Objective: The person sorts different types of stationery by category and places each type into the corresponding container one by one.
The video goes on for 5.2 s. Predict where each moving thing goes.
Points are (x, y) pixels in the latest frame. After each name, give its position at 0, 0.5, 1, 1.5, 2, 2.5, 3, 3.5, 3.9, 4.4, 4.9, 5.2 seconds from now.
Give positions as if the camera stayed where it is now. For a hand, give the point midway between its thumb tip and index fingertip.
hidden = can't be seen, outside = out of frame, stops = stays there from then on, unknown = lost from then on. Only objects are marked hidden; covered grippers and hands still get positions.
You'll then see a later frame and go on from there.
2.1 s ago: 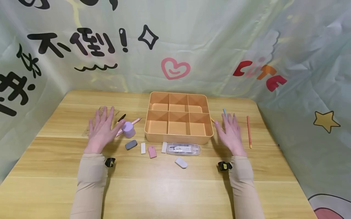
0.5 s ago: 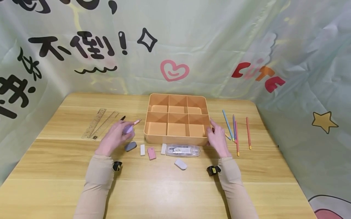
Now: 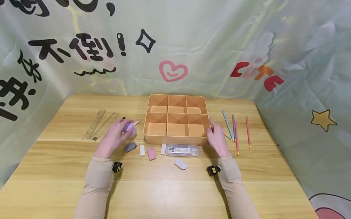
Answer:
purple pencil sharpener: (130, 129) (137, 122) (157, 121) (173, 123) (180, 126) (180, 127) (180, 127) (180, 128) stops
left hand: (134, 126) (142, 119) (162, 119) (179, 122) (186, 124) (187, 126) (185, 128) (186, 130) (185, 129) (185, 119) (141, 118) (126, 124)

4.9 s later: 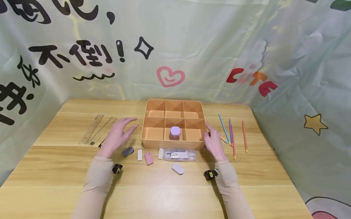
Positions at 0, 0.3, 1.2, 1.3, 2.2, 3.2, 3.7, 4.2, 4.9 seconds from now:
pink pen: (128, 132) (128, 132) (128, 132) (128, 132) (123, 134) (124, 133) (120, 124) (121, 113) (135, 120)
left hand: (139, 123) (124, 129) (122, 138) (121, 138) (121, 140) (120, 139) (117, 129) (118, 118) (130, 122)

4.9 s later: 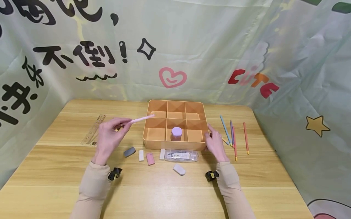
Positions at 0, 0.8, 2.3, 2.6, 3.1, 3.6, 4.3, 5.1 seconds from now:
pink pen: (137, 120) (149, 131) (150, 136) stops
left hand: (132, 122) (147, 130) (149, 136) (149, 136) (132, 129) (115, 138) (110, 141) (111, 143)

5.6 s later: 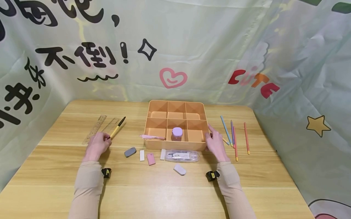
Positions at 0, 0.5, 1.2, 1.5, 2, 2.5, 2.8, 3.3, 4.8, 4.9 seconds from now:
yellow and black pen: (115, 131) (114, 129) (116, 121) (118, 116) (127, 114) (137, 120) (141, 123) (145, 126) (149, 134) (151, 134)
left hand: (111, 141) (113, 139) (116, 131) (118, 127) (125, 123) (131, 124) (135, 126) (143, 128) (148, 131) (148, 131)

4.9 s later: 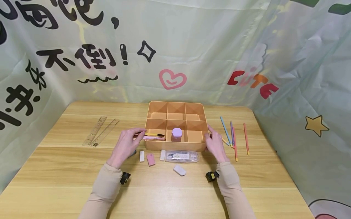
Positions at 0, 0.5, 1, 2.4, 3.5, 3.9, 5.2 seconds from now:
yellow-orange pencil: (224, 141) (224, 141) (224, 141) (218, 137) (221, 120) (220, 114) (215, 119)
right hand: (210, 129) (210, 129) (210, 129) (227, 143) (232, 135) (234, 126) (233, 121)

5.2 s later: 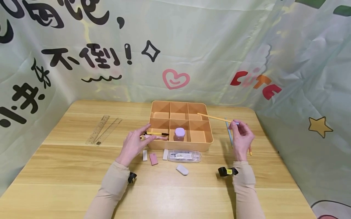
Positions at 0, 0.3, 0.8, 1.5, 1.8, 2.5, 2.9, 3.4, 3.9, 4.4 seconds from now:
yellow-orange pencil: (218, 119) (216, 116) (210, 110) (207, 112) (206, 112) (200, 109) stops
right hand: (236, 121) (235, 115) (226, 102) (217, 104) (216, 105) (231, 109) (240, 118) (237, 128) (236, 138) (236, 140)

